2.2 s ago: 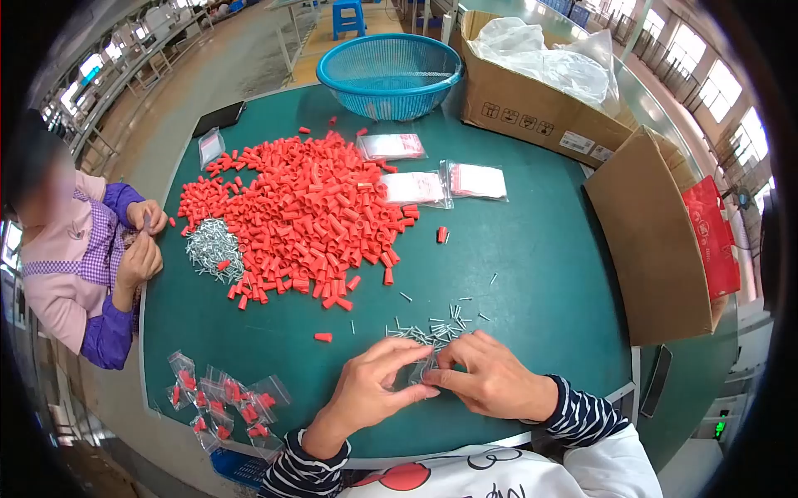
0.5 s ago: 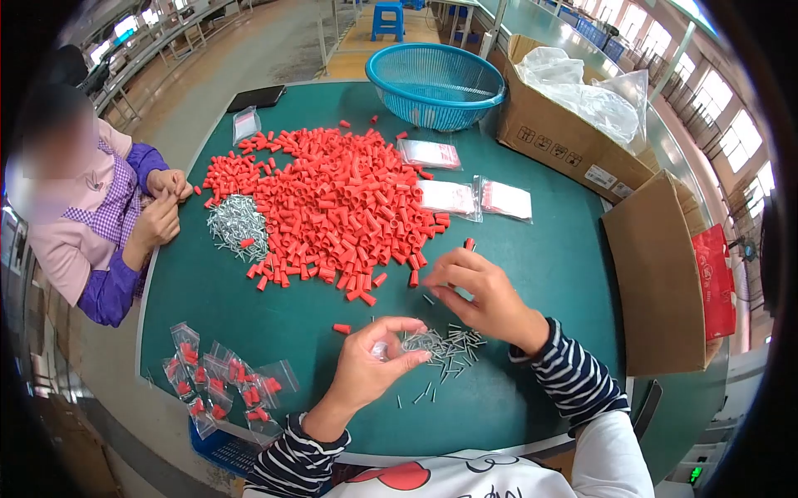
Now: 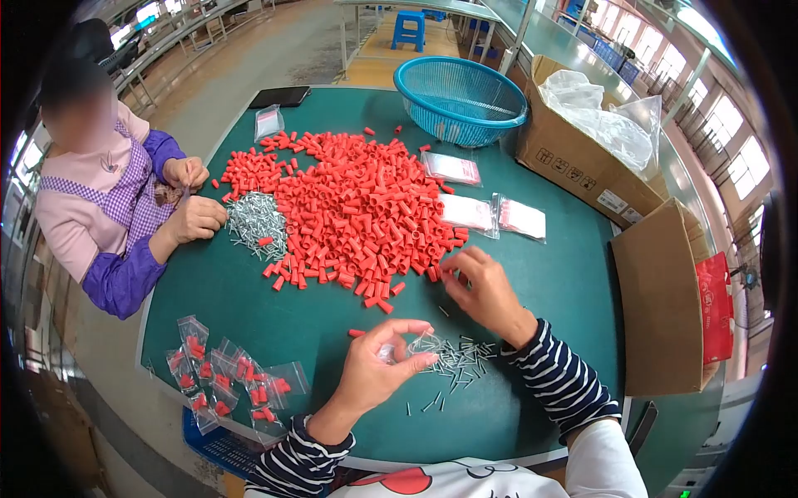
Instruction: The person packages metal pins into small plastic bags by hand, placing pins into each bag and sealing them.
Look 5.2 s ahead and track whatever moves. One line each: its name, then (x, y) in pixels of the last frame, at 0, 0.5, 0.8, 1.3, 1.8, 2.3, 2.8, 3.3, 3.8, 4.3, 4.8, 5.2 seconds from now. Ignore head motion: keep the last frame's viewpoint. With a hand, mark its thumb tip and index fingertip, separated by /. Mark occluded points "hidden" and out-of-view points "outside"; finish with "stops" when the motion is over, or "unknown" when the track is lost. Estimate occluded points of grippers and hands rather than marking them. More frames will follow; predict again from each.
small clear zip bag: (421, 345) (418, 339) (417, 340) (423, 350) (413, 341) (417, 329) (422, 331) (428, 336) (430, 354) (433, 330) hidden hidden
bunch of empty clear bags: (385, 352) (382, 348) (384, 346) (382, 356) (383, 350) (381, 348) (368, 344) (372, 346) (374, 364) (376, 381) (376, 382) hidden
red plastic cap: hidden (447, 289) (436, 333) (420, 350) (413, 339) (418, 340) (423, 340) (429, 341) (433, 343) (437, 344) hidden hidden
left hand: (434, 361)/(426, 331) (429, 352)/(418, 321) (427, 348)/(416, 317) (435, 362)/(428, 321) (428, 354)/(410, 310) (418, 339)/(410, 306) (406, 329)/(404, 328) (412, 337)/(407, 332) (423, 354)/(421, 346) (399, 330)/(400, 325) (366, 318)/(376, 306) (407, 337)/(417, 331)
right hand: (447, 279)/(445, 269) (444, 297)/(437, 286) (434, 344)/(422, 329) (440, 356)/(428, 317) (432, 344)/(433, 328) (434, 337)/(431, 318) (440, 331)/(439, 320) (443, 330)/(440, 329) (443, 358)/(445, 350) (445, 327)/(449, 324) (379, 363)/(376, 331) (412, 377)/(414, 358)

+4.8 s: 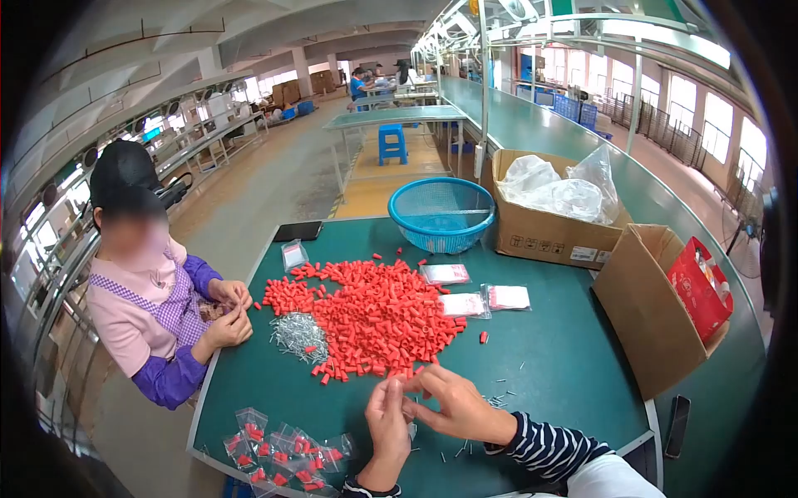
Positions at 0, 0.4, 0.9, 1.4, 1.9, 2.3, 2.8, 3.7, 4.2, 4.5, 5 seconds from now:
small clear zip bag: hidden hidden (452, 389) (463, 379) (459, 383) (448, 380) (458, 383) (460, 383) (461, 375) (463, 377) (460, 392)
bunch of empty clear bags: (410, 431) hidden hidden hidden (425, 391) (426, 391) (429, 396) hidden hidden hidden hidden
left hand: (396, 385)/(402, 378) (427, 394)/(435, 391) (445, 377)/(447, 376) (454, 377)/(450, 372) (454, 382)/(451, 375) (459, 386)/(440, 387) (460, 391)/(457, 381) (459, 393)/(455, 383) (457, 388)/(455, 377) (461, 401)/(451, 373) (469, 407)/(463, 382)
right hand: (409, 409)/(404, 387) (436, 420)/(435, 407) (462, 376)/(460, 368) (469, 366)/(464, 367) (465, 374)/(462, 371) (472, 374)/(466, 364) (469, 378)/(466, 376) (471, 380)/(474, 378) (478, 385)/(471, 373) (475, 385)/(472, 378) (479, 394)/(469, 388)

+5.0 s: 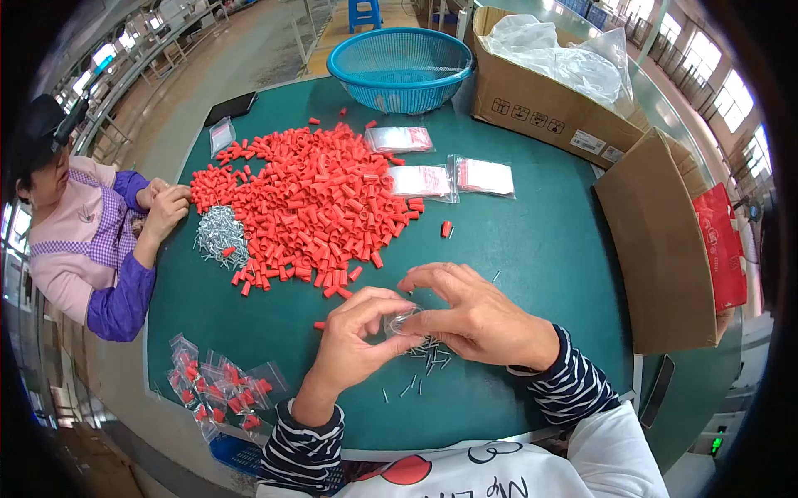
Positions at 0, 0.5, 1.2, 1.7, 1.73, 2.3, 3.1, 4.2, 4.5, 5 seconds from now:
small clear zip bag: (401, 322) (387, 310) (396, 313) (397, 317) (396, 316) (390, 312) (385, 299) (378, 296) (388, 298) (392, 297)
red plastic cap: (446, 229) (446, 229) (446, 229) (446, 229) (446, 229) (443, 221) (398, 284) hidden hidden hidden
left hand: (417, 342)/(408, 305) (406, 330)/(395, 295) (411, 333)/(403, 302) (413, 332)/(403, 300) (413, 332)/(403, 300) (407, 329)/(399, 295) (400, 312)/(379, 272) (386, 306)/(375, 280) (380, 304)/(375, 290) (378, 301)/(376, 294)
right hand: (428, 331)/(412, 322) (444, 326)/(442, 314) (437, 320)/(439, 308) (440, 273)/(432, 259) (447, 264)/(437, 249) (435, 234)/(433, 223) (401, 297)/(386, 283) (395, 306)/(403, 298) (394, 311)/(397, 293) (403, 292)/(405, 288)

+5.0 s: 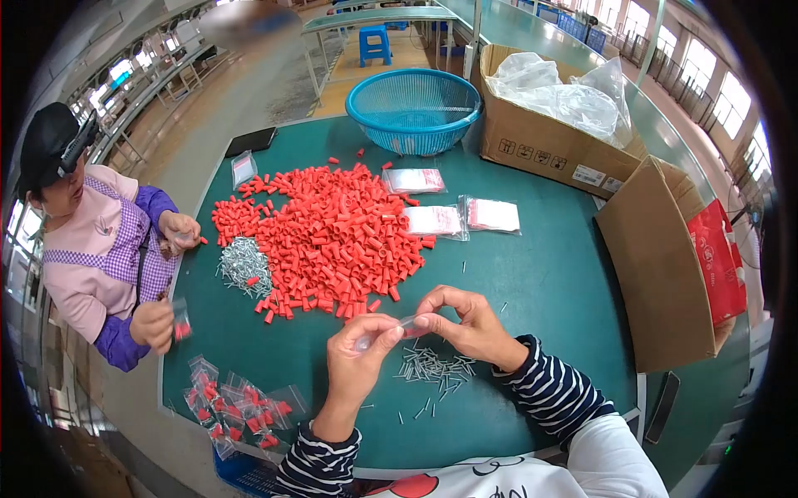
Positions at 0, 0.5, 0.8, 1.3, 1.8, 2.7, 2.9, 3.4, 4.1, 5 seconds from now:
small clear zip bag: (410, 326) (411, 336) (362, 332) hidden hidden hidden hidden hidden hidden hidden
small clear zip bag: hidden hidden hidden (404, 360) (419, 338) (415, 343) (420, 347) (414, 336) (417, 332) (353, 319)
bunch of empty clear bags: (362, 342) hidden hidden hidden hidden hidden hidden (368, 348) hidden (322, 338)
left hand: (397, 330)/(396, 324) (400, 325)/(402, 321) (379, 322)/(389, 308) (399, 328)/(402, 323) (411, 333)/(415, 324) (421, 349)/(404, 349) (424, 351)/(411, 345) (398, 335)/(398, 337) (406, 342)/(404, 339) (370, 332)/(351, 305)
right hand: (420, 322)/(421, 318) (413, 320)/(414, 317) (352, 344)/(346, 329) (414, 352)/(417, 332) (427, 335)/(425, 328) (431, 353)/(427, 344) (434, 351)/(436, 344) (433, 347)/(437, 339) (445, 352)/(429, 338) (422, 351)/(414, 340)

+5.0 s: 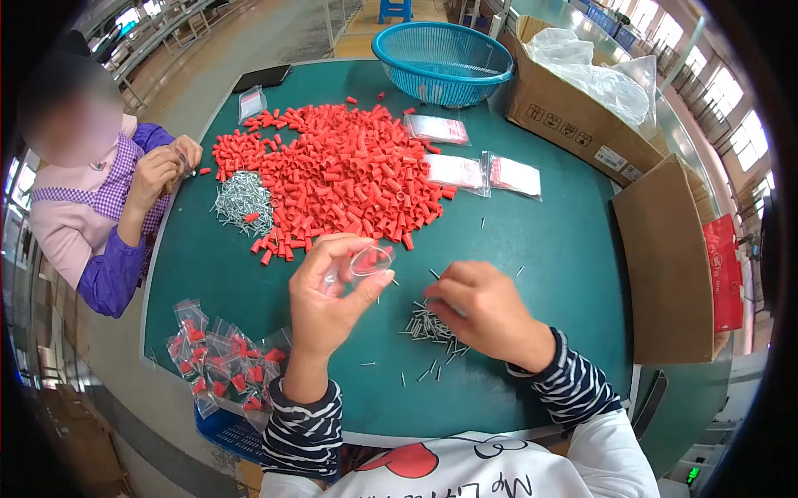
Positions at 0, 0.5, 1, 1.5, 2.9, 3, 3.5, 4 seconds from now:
small clear zip bag: (370, 261) (392, 270) (404, 285) (406, 287) (401, 282) (399, 288) (422, 285) (415, 285)
bunch of empty clear bags: (332, 281) (342, 284) (375, 298) (376, 298) hidden hidden (380, 302) (372, 295)
small metal pins: hidden hidden (443, 290) (450, 227) hidden hidden hidden hidden
left hand: (388, 279)/(370, 245) (394, 291)/(381, 253) (416, 304)/(406, 267) (420, 307)/(410, 272) (422, 303)/(407, 269) (421, 303)/(408, 269) (423, 309)/(418, 264) (412, 286)/(411, 277)
right hand: (439, 306)/(432, 293) (424, 312)/(425, 304) (443, 300)/(444, 292) (449, 235)/(444, 221) (434, 290)/(418, 277) (430, 294)/(406, 276) (427, 298)/(424, 277) (434, 285)/(436, 277)

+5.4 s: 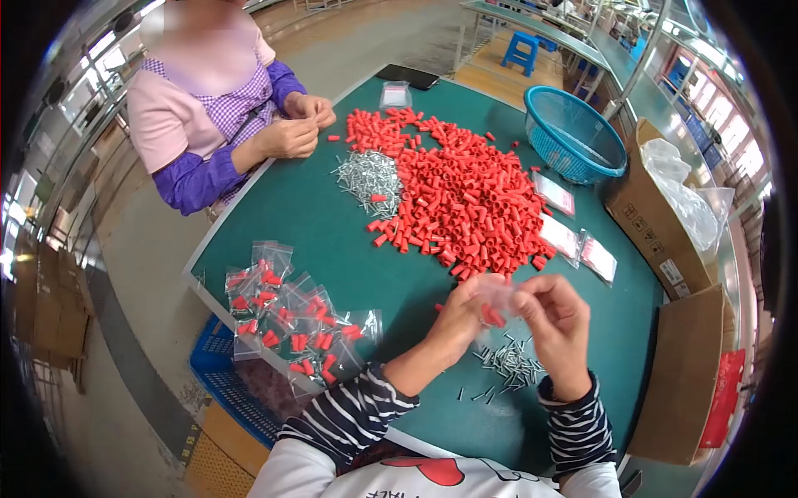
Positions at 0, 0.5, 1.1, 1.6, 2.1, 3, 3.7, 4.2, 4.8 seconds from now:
small clear zip bag: (496, 305) (356, 331) stops
small clear zip bag: hidden hidden (519, 321) (526, 336) (524, 327) (519, 339) (512, 340) (521, 336) (505, 314)
bunch of empty clear bags: hidden (483, 333) (491, 351) (491, 322) (487, 326) (492, 330) (491, 332) (491, 333) (482, 316)
left hand: (497, 289)/(503, 283) (511, 296)/(509, 298) (522, 318)/(524, 312) (524, 331)/(524, 322) (512, 337)/(501, 328) (519, 344)/(520, 333) (516, 351)/(509, 334) (516, 355)/(522, 327) (514, 333)/(518, 308)
right hand: (515, 300)/(518, 293) (520, 315)/(529, 300) (541, 320)/(537, 321) (541, 331)/(542, 327) (545, 333)/(543, 326) (554, 328)/(554, 313) (541, 360)/(533, 351) (543, 352)/(540, 341) (519, 365)/(522, 354)

